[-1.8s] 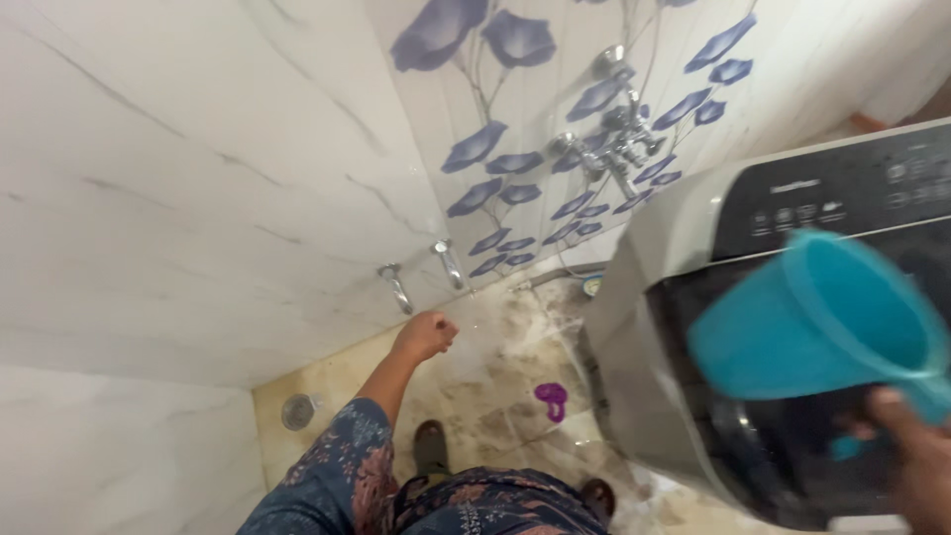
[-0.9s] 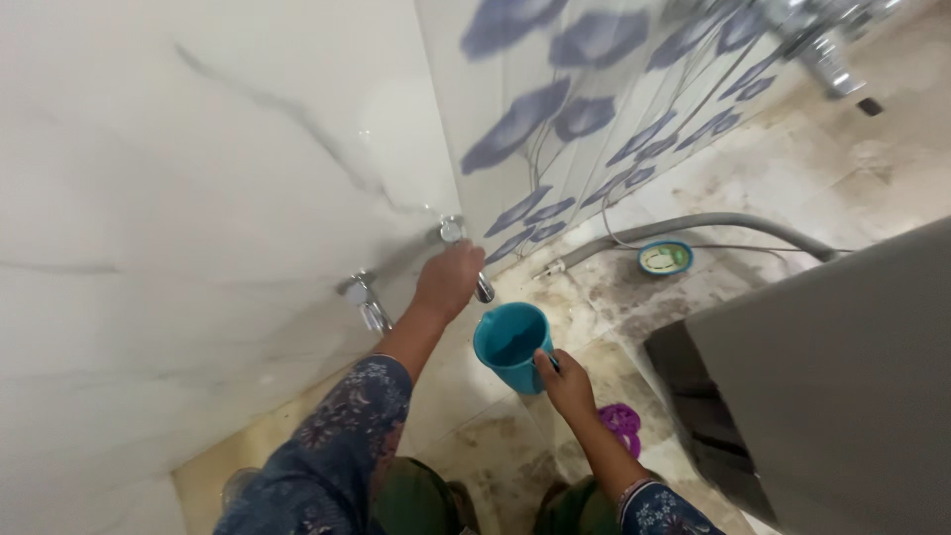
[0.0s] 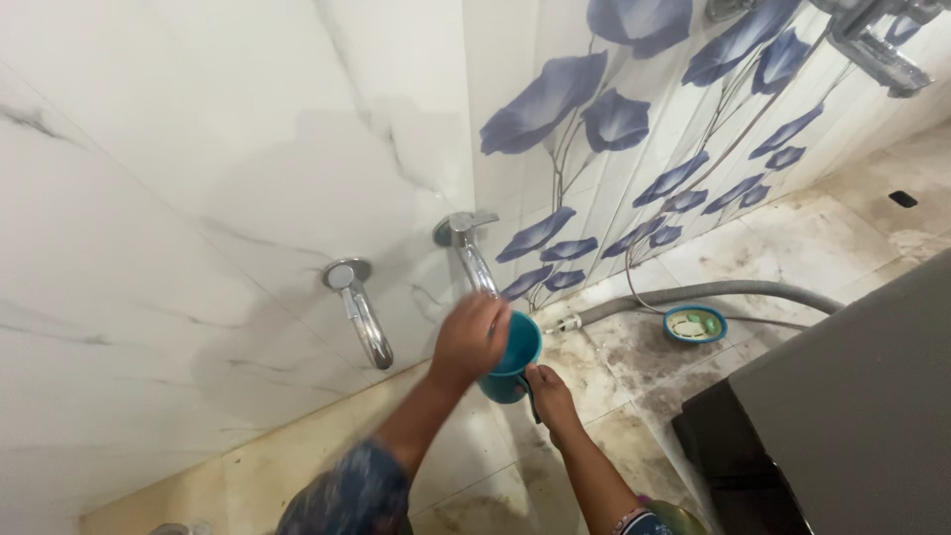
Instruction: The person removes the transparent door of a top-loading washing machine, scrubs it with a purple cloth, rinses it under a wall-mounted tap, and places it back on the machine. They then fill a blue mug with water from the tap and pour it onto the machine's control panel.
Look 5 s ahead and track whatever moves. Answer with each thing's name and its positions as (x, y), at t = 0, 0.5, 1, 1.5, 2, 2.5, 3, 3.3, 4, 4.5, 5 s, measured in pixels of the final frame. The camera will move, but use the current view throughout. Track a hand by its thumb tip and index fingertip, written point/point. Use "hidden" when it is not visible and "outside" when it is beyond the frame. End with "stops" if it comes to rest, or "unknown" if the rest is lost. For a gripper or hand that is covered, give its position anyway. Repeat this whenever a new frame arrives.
left hand: (502, 313)/(499, 307) (466, 365)/(465, 355) (486, 371)/(477, 347) stops
right hand: (531, 365)/(521, 383) (529, 383)/(519, 400) (530, 383)/(530, 400) stops

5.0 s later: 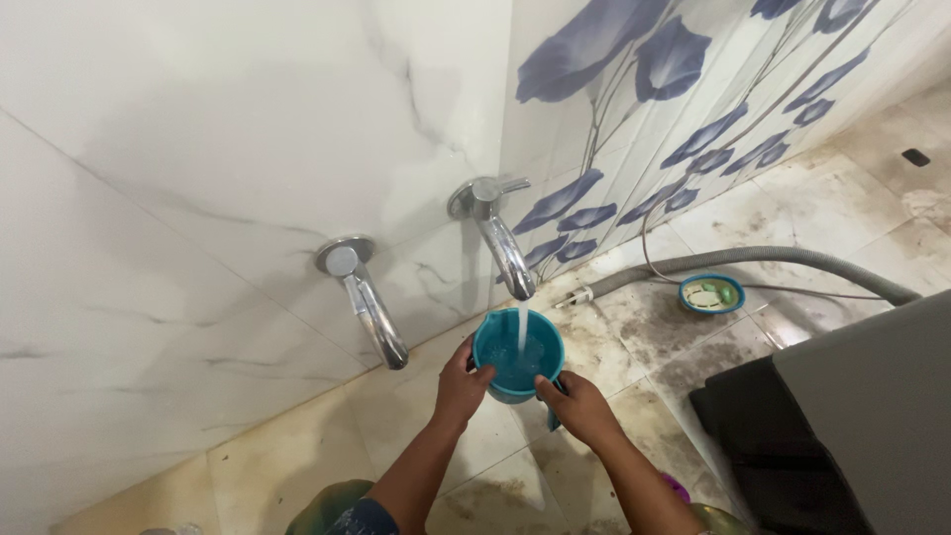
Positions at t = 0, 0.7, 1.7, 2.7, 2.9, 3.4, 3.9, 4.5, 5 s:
left hand: (490, 370)/(482, 333) (492, 372)/(485, 334) (493, 373)/(489, 335) (495, 376)/(489, 338) (496, 376)/(490, 338) (495, 377)/(490, 339) (497, 374)/(487, 334) (527, 244)/(536, 187) (527, 219)/(520, 184)

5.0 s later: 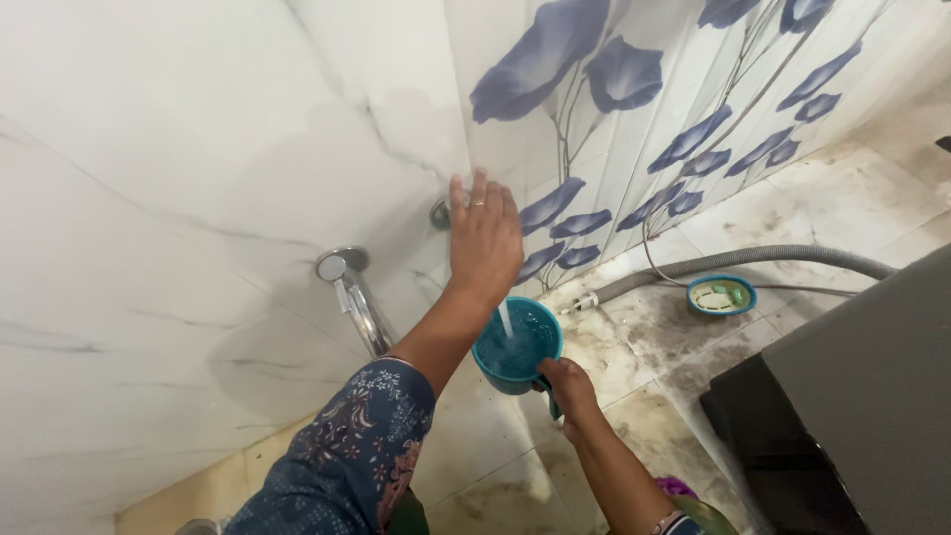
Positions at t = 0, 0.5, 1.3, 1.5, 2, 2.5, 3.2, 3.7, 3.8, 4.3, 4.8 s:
teal-blue plastic mug: (517, 345) (528, 348) outside outside hidden hidden hidden hidden hidden hidden hidden
chrome tap with lever handle: (461, 210) (473, 197) outside stops
left hand: (506, 222)/(501, 190) (515, 225)/(515, 188) (616, 501)/(633, 432) outside unknown
right hand: (542, 363)/(537, 377) (553, 368)/(549, 380) outside unknown

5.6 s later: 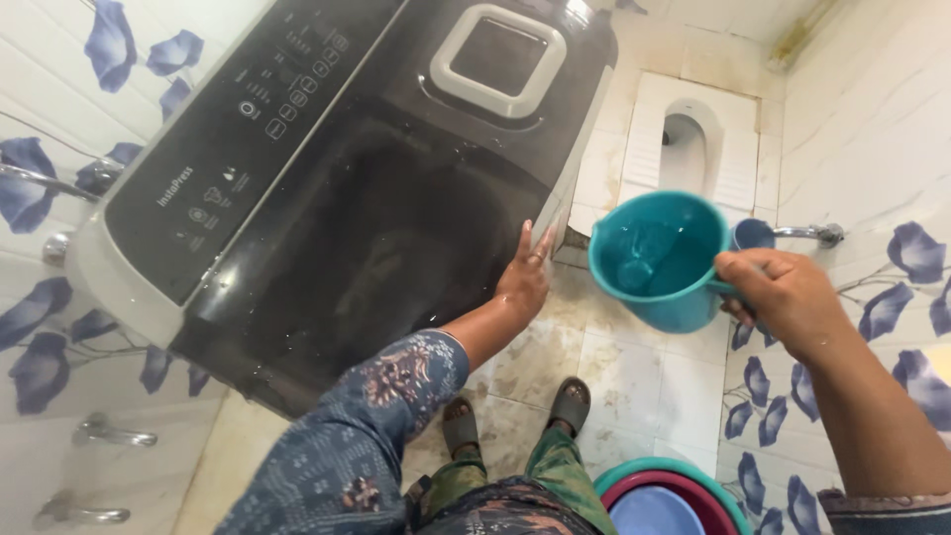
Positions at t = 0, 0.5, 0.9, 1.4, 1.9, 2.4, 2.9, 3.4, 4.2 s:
teal-blue plastic mug: (661, 259) (603, 221) (659, 212) (651, 155) (680, 194) (588, 56) (549, 9) (447, 153) (412, 299)
left hand: (538, 286)/(539, 267) (537, 218)/(541, 160) (520, 236)/(536, 200) (558, 177)/(557, 122) (549, 199)/(545, 152) (449, 105)/(423, 68) (444, 68)/(441, 21) (324, 257)/(274, 224) (397, 398)/(349, 378)
right hand: (717, 256)/(713, 292) (654, 203)/(663, 239) (712, 189)/(715, 229) (698, 123)/(700, 168) (712, 137)/(723, 183) outside/(643, 54) outside/(588, 12) (486, 95)/(521, 135) (422, 265)/(461, 261)

